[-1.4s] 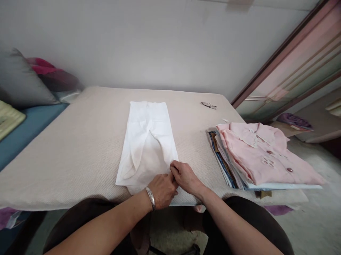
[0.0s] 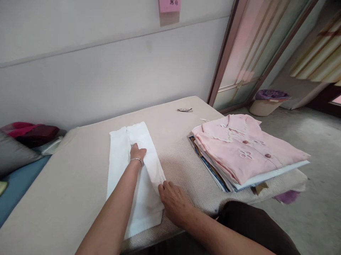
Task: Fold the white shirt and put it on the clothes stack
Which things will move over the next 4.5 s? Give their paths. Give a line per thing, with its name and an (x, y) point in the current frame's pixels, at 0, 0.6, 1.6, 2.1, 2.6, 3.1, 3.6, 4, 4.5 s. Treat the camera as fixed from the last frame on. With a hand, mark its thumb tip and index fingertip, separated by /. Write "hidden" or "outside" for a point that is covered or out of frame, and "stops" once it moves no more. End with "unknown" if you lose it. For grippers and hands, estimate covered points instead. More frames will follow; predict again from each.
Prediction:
white shirt: (136, 174) (135, 175) (134, 173) (135, 172) (131, 174) (128, 176) (132, 174) (130, 178) (132, 180)
left hand: (146, 151)/(142, 146) (141, 146)/(137, 144) (153, 150)/(150, 150) (154, 165)/(153, 158) (163, 211)/(164, 191) (133, 197)/(135, 191) (117, 194)/(121, 189) (107, 246)/(117, 219) (95, 253)/(106, 237)
right hand: (168, 199)/(162, 195) (166, 203)/(160, 198) (165, 196)/(164, 194) (174, 178)/(169, 177) (166, 181)/(162, 179) (167, 192)/(156, 184) (165, 183)/(163, 183) (173, 204)/(158, 197) (174, 207)/(162, 200)

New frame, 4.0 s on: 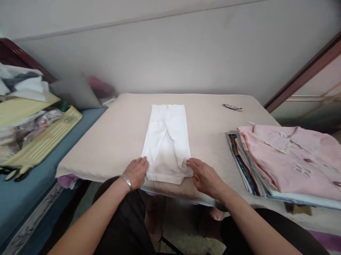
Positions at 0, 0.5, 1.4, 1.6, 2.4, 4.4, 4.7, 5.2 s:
white shirt: (167, 142) (169, 143) (167, 143) (167, 143) (168, 143) (178, 171) (172, 137) (171, 142)
left hand: (140, 176)/(149, 165) (134, 175)/(141, 171) (140, 170)/(142, 166) (139, 170)/(142, 166) (138, 171)/(143, 164) unknown
right hand: (197, 176)/(186, 165) (197, 179)/(188, 169) (194, 175)/(191, 174) (195, 176)/(191, 174) (195, 176)/(192, 172) (228, 190)/(217, 185) (191, 116)/(191, 123) (189, 138)/(192, 144)

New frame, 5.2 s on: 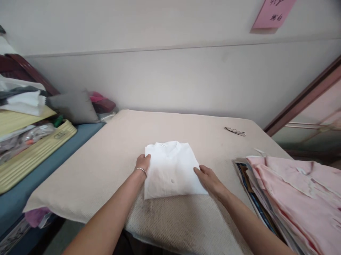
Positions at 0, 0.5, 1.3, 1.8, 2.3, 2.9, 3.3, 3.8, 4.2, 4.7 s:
white shirt: (173, 170) (173, 169) (170, 168) (172, 169) (170, 167) (181, 200) (180, 198) stops
left hand: (153, 155)/(151, 156) (150, 152)/(149, 155) (160, 158)/(155, 149) (151, 157)/(148, 153) (155, 163)/(153, 164) (156, 198)/(153, 186) (170, 207)/(167, 188) stops
right hand: (194, 167)/(197, 174) (196, 162)/(196, 168) (179, 156)/(183, 148) (186, 161)/(190, 155) (192, 166)/(196, 170) (210, 214)/(214, 209) (188, 217)/(196, 195) (188, 218)/(196, 196) unknown

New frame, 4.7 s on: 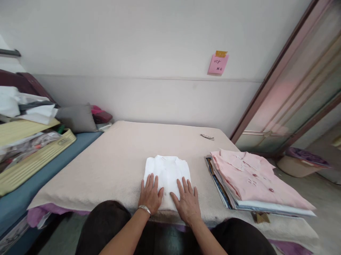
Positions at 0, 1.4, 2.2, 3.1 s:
white shirt: (167, 182) (166, 181) (168, 182) (245, 171)

